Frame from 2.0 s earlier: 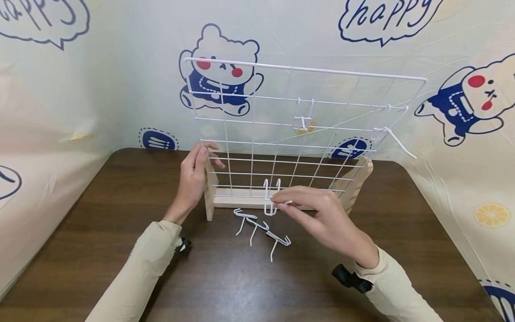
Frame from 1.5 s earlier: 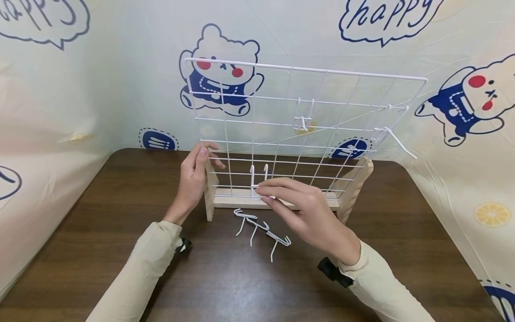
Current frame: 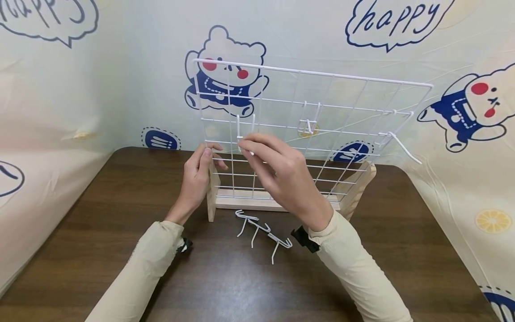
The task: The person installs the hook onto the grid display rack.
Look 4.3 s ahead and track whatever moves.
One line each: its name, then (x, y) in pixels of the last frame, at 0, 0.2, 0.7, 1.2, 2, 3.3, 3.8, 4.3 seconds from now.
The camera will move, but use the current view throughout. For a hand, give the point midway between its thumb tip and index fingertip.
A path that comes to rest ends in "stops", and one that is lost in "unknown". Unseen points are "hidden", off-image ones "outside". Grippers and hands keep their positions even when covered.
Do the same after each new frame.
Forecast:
right hand: (234, 150) (234, 148) (227, 158) (232, 164) (258, 184) (267, 223) (265, 234) (263, 249)

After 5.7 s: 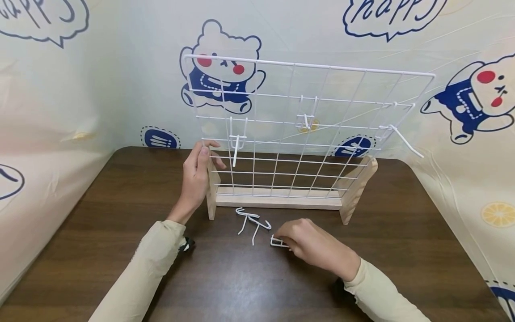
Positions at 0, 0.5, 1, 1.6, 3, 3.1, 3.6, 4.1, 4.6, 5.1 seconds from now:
white wire hook: (279, 242) (282, 237) (282, 237) (283, 229) (313, 201) (315, 200) (326, 192) (337, 180) (341, 172) (337, 176)
right hand: (271, 239) (275, 231) (275, 233) (277, 224) (310, 197) (312, 197) (324, 195) (336, 184) (340, 173) (332, 181)

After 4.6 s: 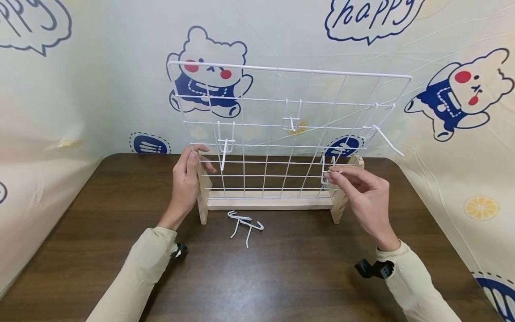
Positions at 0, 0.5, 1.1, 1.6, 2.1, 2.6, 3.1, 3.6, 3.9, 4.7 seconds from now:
right hand: (327, 174) (320, 181) (318, 194) (310, 206) (294, 213) (281, 218) (260, 228) (241, 234) (235, 239) (255, 243)

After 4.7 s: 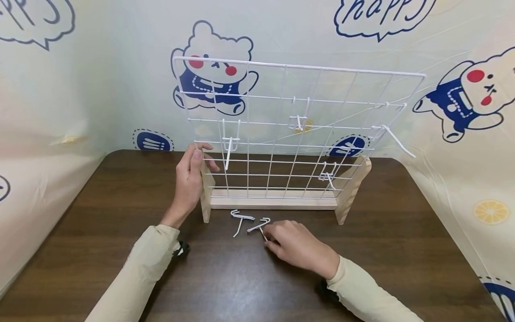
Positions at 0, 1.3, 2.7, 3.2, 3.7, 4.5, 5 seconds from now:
white wire hook: (260, 227) (263, 244) (273, 238) (268, 239) (266, 241) (271, 232) (272, 226)
right hand: (259, 243) (261, 240) (266, 235) (258, 238) (256, 241) (259, 231) (260, 223)

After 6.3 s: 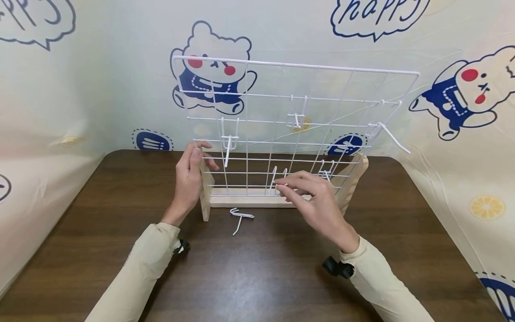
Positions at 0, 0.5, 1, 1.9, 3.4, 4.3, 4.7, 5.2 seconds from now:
white wire hook: (278, 182) (278, 172) (281, 153) stops
right hand: (271, 188) (270, 176) (272, 160) (268, 167) (241, 206) (233, 226) (236, 232) (249, 238)

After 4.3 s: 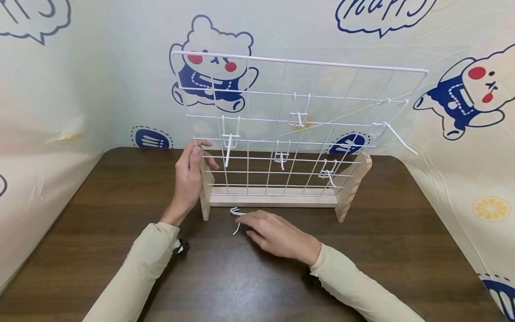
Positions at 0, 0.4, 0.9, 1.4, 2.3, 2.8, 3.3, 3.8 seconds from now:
white wire hook: (238, 216) (243, 215) (248, 225) (251, 236) (258, 237) (266, 238) (264, 231) (264, 233)
right hand: (234, 226) (236, 232) (249, 238) (257, 237) (264, 241) (268, 234) (261, 228) (253, 230)

